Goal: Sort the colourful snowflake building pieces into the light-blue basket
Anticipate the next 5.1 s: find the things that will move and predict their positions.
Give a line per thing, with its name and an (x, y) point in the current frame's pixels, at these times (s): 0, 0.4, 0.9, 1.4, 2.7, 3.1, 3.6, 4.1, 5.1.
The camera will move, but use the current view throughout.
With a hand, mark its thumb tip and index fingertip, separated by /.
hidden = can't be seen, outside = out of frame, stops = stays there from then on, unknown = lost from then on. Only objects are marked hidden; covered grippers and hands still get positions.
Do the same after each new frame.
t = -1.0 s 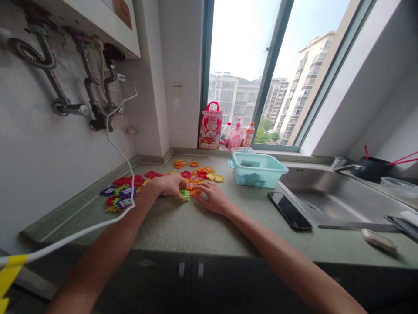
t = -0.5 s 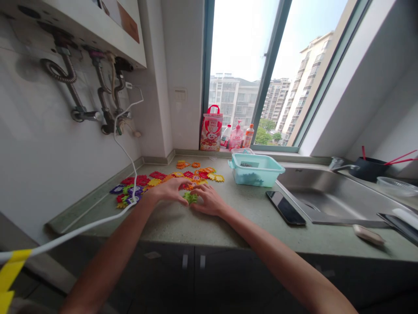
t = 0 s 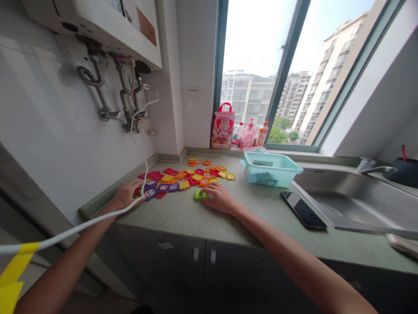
stack of green snowflake pieces: (199, 195) (200, 196) (199, 197) (199, 198) (224, 182) (221, 184) (226, 181) (227, 179) (234, 174)
green snowflake piece: (147, 189) (151, 188) (154, 184) (156, 186) hidden (160, 185) (153, 175) (176, 159) (208, 209)
left hand: (148, 194)/(148, 185) (155, 187)/(155, 176) (157, 189)/(155, 181) (156, 189)/(158, 183) unknown
right hand: (203, 201)/(200, 195) (203, 201)/(200, 195) (200, 204)/(198, 198) (201, 204)/(198, 198) (220, 185)/(219, 180) (219, 187)/(217, 182) (223, 183)/(222, 179) (230, 180)/(226, 180) (236, 177)/(234, 171)

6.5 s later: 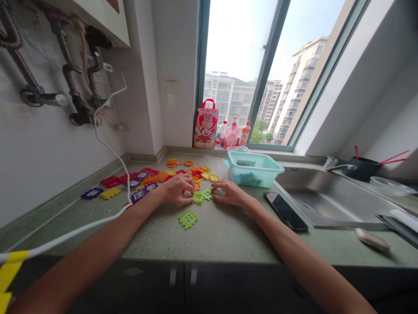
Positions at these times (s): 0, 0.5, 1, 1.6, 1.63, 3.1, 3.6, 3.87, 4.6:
stack of green snowflake pieces: (207, 194) (210, 193) (203, 197) (204, 197) (204, 197) (207, 197) (219, 180) (211, 185) (220, 173)
green snowflake piece: (188, 219) (188, 219) (188, 219) (188, 219) (188, 219) (207, 200) hidden hidden hidden
green snowflake piece: (199, 198) (200, 200) (198, 199) (201, 200) (201, 200) hidden (206, 186) (204, 191) hidden
left hand: (193, 201)/(193, 198) (194, 204)/(193, 199) (190, 190)/(189, 190) (195, 192)/(199, 189) (195, 191)/(198, 188) (215, 177)/(208, 170) (203, 197)/(203, 190) (199, 196)/(205, 189) (196, 190)/(200, 182)
right hand: (214, 197)/(210, 194) (211, 197)/(209, 190) (200, 206)/(201, 199) (203, 203)/(204, 201) (203, 203)/(205, 200) (204, 203)/(201, 194) (213, 184)/(212, 179) (205, 189)/(208, 180) (222, 178)/(220, 174)

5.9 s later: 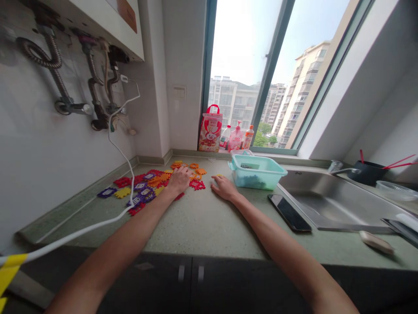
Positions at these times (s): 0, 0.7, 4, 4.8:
left hand: (189, 179)/(193, 177) (193, 181)/(194, 181) (162, 238)/(165, 231) (129, 189)/(126, 186)

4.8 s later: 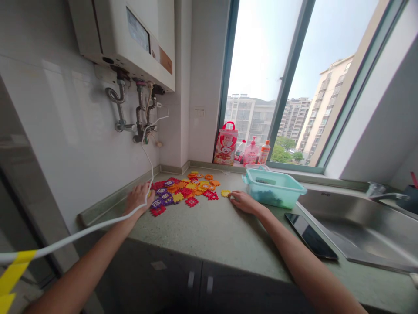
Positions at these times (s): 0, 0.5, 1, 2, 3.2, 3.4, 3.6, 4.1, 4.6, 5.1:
purple snowflake piece: hidden hidden (140, 188) (211, 204) stops
stack of purple snowflake pieces: (161, 201) (161, 201) (161, 201) (164, 200) (169, 199) (171, 199) (172, 197) (170, 194) (164, 183) (208, 186)
left hand: (154, 192)/(151, 190) (144, 196)/(139, 193) (148, 192)/(147, 190) (166, 199)/(165, 191) (174, 203)/(173, 196) (178, 204)/(175, 196) (178, 204)/(175, 194) (173, 199)/(171, 189) (168, 188)/(167, 177) (210, 194)/(212, 182)
right hand: (232, 201)/(227, 198) (232, 201)/(227, 198) (231, 200)/(227, 195) (233, 200)/(228, 194) (231, 201)/(226, 197) (230, 201)/(226, 196) (230, 201)/(226, 196) (230, 201)/(226, 197) (229, 201)/(226, 197) (217, 199)/(216, 185)

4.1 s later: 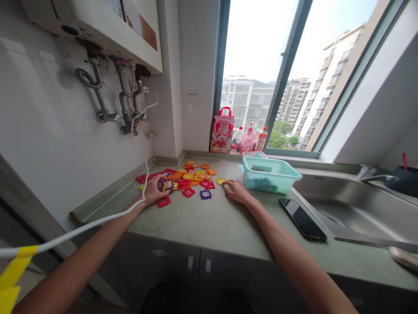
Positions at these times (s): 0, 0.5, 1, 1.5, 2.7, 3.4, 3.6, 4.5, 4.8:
stack of purple snowflake pieces: (165, 185) (157, 174) (204, 176) (211, 181) (208, 192) (223, 190) (221, 188) (224, 188) (225, 185)
left hand: (169, 190)/(166, 180) (162, 179)/(160, 168) (205, 184)/(207, 171) (208, 181)/(206, 171) (207, 178)/(202, 175) (209, 184)/(210, 179) (208, 184)/(209, 180) (209, 192)/(209, 177) (215, 206)/(219, 182)
right hand: (226, 189)/(222, 184) (225, 189)/(222, 184) (213, 188)/(211, 175) (212, 186)/(211, 179) (209, 200)/(205, 194) (224, 195)/(221, 189) (222, 194)/(218, 186) (223, 194)/(220, 186) (224, 190)/(222, 181)

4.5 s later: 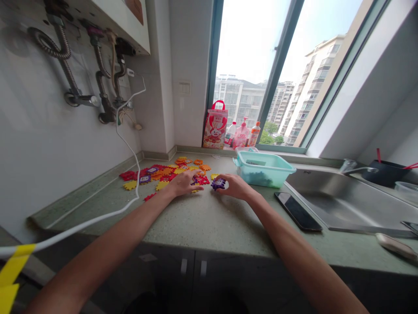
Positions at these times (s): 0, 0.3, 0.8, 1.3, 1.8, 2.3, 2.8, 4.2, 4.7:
purple snowflake piece: (202, 191) (202, 191) (200, 195) (203, 194) (206, 195) (202, 195) (207, 190) (224, 174) (263, 160)
stack of purple snowflake pieces: (219, 184) (220, 180) (202, 190) (207, 190) (217, 176) (203, 191) (208, 186) (225, 171) (263, 159)
purple snowflake piece: (145, 180) (145, 180) (160, 183) (178, 187) (201, 192) hidden hidden hidden hidden
purple snowflake piece: (153, 170) (153, 170) (153, 170) (153, 170) (153, 170) (161, 165) (170, 160) (225, 169) (264, 156)
left hand: (204, 189)/(203, 173) (209, 203)/(213, 177) (155, 175)/(150, 174) (154, 172)/(150, 168) (207, 200)/(208, 199) (157, 167)/(156, 166) (173, 164)/(171, 159) (188, 167)/(188, 162) (189, 169)/(189, 168)
right hand: (218, 190)/(215, 181) (219, 185)/(217, 176) (204, 198)/(199, 189) (209, 198)/(204, 187) (216, 182)/(215, 172) (205, 199)/(201, 189) (209, 194)/(205, 183) (226, 178)/(222, 168) (260, 161)/(266, 157)

